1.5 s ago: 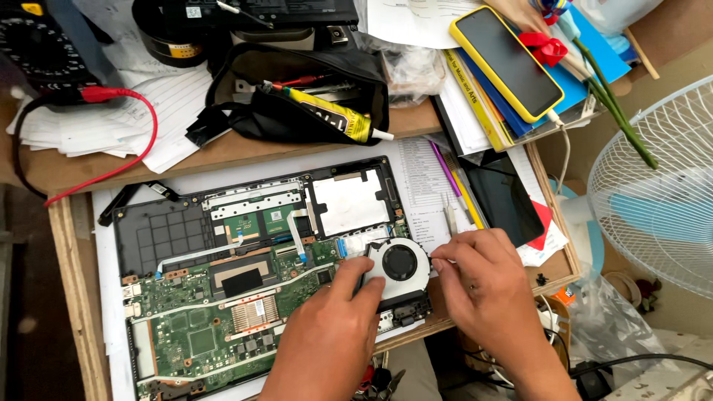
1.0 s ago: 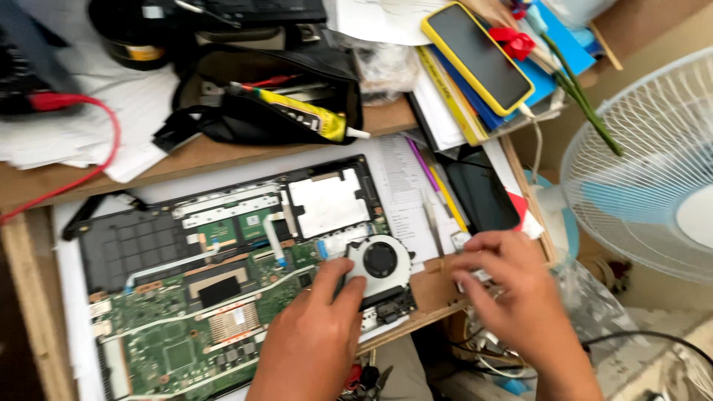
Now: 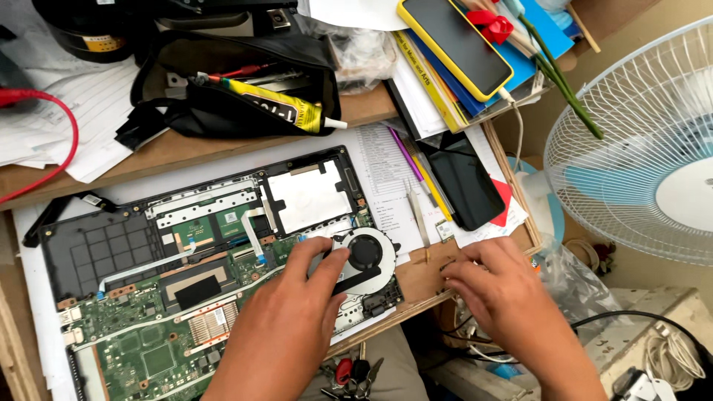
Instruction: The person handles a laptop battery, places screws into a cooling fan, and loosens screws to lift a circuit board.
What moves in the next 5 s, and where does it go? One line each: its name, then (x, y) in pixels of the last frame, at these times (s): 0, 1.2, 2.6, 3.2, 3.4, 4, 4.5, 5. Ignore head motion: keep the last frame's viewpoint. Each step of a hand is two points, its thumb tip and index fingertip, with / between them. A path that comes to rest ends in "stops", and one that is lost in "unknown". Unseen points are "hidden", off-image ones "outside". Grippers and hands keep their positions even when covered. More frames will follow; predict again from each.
black-handled screwdriver: (353, 281) (356, 276) (348, 286) (347, 286) (347, 285) (353, 283) (297, 281) (342, 300)
left hand: (340, 299)/(341, 256) (343, 296)/(347, 251) (337, 305)/(336, 258) (339, 304)/(335, 257) (338, 304)/(334, 259) (341, 305)/(338, 258) (294, 295)/(289, 246) (329, 323)/(322, 309)
right hand: (450, 282)/(450, 275) (415, 251)/(423, 251) (394, 302)/(394, 296) (385, 302)/(385, 294) (386, 305)/(381, 296) (446, 298)/(444, 289) (442, 295)/(442, 291) (431, 284)/(440, 285)

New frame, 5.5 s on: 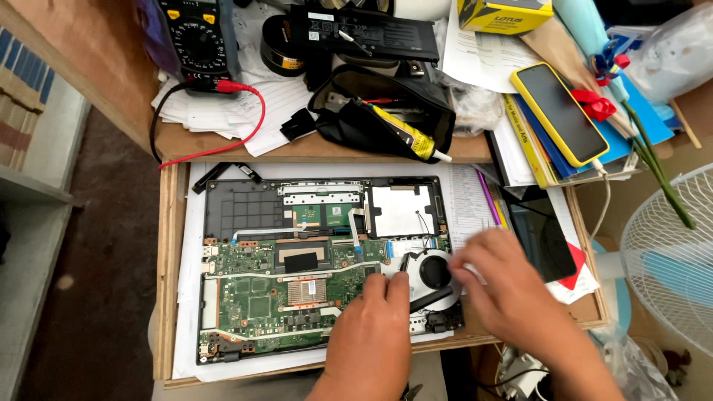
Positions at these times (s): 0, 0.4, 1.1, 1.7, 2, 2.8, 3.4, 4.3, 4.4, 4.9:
black-handled screwdriver: (426, 301) (419, 292) (419, 287) (420, 290) (413, 290) (248, 233) (200, 236) (167, 262) (165, 263) (159, 265)
left hand: (386, 321)/(399, 281) (391, 308)/(397, 287) (392, 310)/(402, 289) (397, 304)/(397, 285) (390, 329)/(392, 286) (156, 293)/(173, 266) (150, 290)/(154, 262) (139, 285)/(150, 261) (140, 287)/(152, 262) (174, 273)/(174, 290)
right hand: (458, 271)/(455, 270) (423, 253)/(421, 254) (418, 249)/(414, 254) (460, 272)/(449, 257) (420, 291)/(420, 254) (263, 238)/(257, 201) (214, 238)/(204, 214) (179, 267)/(165, 247) (162, 280)/(152, 260) (148, 283)/(102, 280)

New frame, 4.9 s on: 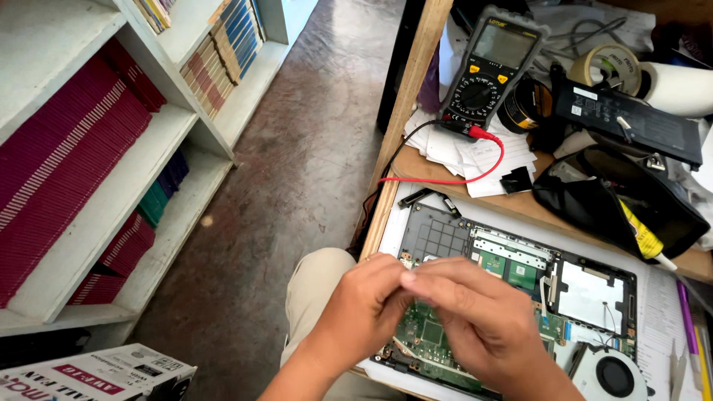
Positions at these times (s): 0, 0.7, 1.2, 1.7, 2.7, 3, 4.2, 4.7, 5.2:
black-handled screwdriver: (433, 279) (429, 279) (429, 278) (474, 276) (528, 297) (544, 326) (640, 371) outside (678, 365)
left hand: (413, 283)/(406, 296) (421, 289)/(421, 280) (408, 289)/(413, 283) (408, 287)/(398, 298) (399, 288)/(403, 297) (405, 291)/(412, 290) (423, 337)/(419, 323) (424, 333)/(431, 336) (424, 339)/(428, 327)
right hand: (436, 295)/(406, 279) (432, 292)/(430, 245) (418, 289)/(415, 265) (449, 287)/(452, 261) (499, 309)/(510, 277) (502, 338)/(574, 283) (596, 376)/outside outside/(712, 386) (630, 364)/outside

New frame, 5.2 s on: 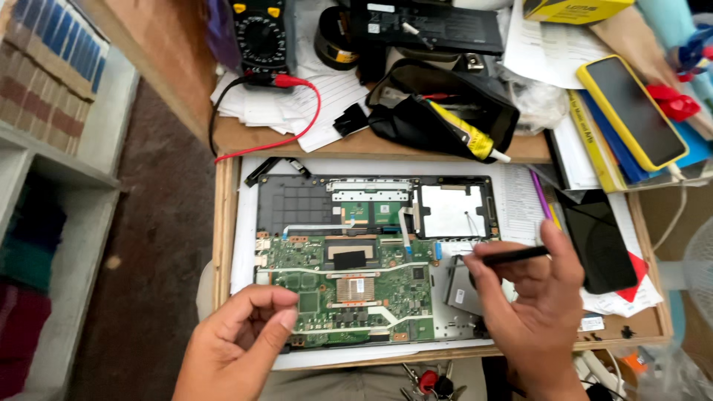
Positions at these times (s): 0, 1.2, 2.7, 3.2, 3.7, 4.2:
black-handled screwdriver: (504, 257) (414, 316) (490, 286) (490, 288) (487, 293) (521, 279)
left hand: (291, 317)/(297, 302) (391, 299)/(393, 291) (234, 313)/(266, 282) (227, 292)/(259, 287) (231, 295)/(264, 284) (234, 293)/(269, 281)
right hand: (474, 270)/(546, 225) (421, 315)/(393, 315) (469, 300)/(461, 294) (463, 300)/(459, 297) (461, 298)/(456, 299) (496, 286)/(495, 290)

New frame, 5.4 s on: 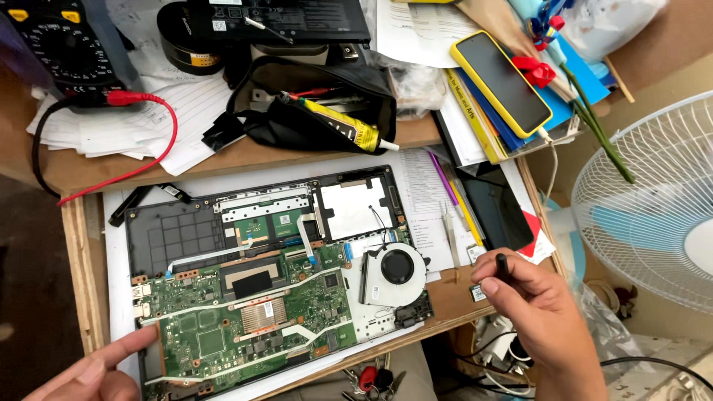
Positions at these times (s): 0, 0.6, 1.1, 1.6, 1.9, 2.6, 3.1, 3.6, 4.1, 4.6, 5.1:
black-handled screwdriver: (504, 271) (475, 276) (467, 278) (464, 280) (465, 280) (467, 279) (471, 281) (463, 235) (437, 185) (424, 201) (424, 201)
right hand: (486, 282)/(479, 281) (456, 282)/(452, 275) (452, 276)/(456, 264) (449, 276)/(453, 265) (447, 280)/(452, 269) (449, 277)/(453, 268) (453, 284)/(453, 272) (457, 252)/(455, 228) (433, 195)/(443, 179) (399, 240)/(401, 227) outside/(200, 374)

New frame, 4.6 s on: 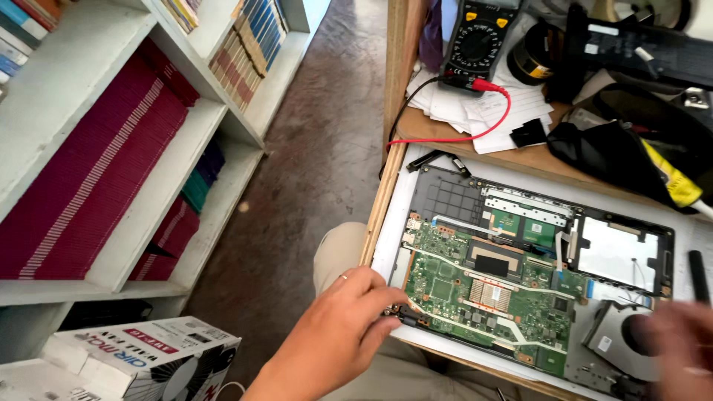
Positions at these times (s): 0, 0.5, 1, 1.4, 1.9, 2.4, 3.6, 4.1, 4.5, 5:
left hand: (394, 322)/(404, 302) (397, 323)/(404, 306) (425, 308)/(404, 307) (406, 312)/(405, 302) (401, 314)/(405, 303) (401, 318)/(405, 311) stops
right hand: (653, 312)/(662, 301) (421, 328)/(431, 310) (424, 301)/(435, 316) (420, 311)/(436, 308) (422, 318)/(438, 316) (411, 320)/(437, 325) (408, 329)/(420, 314) stops

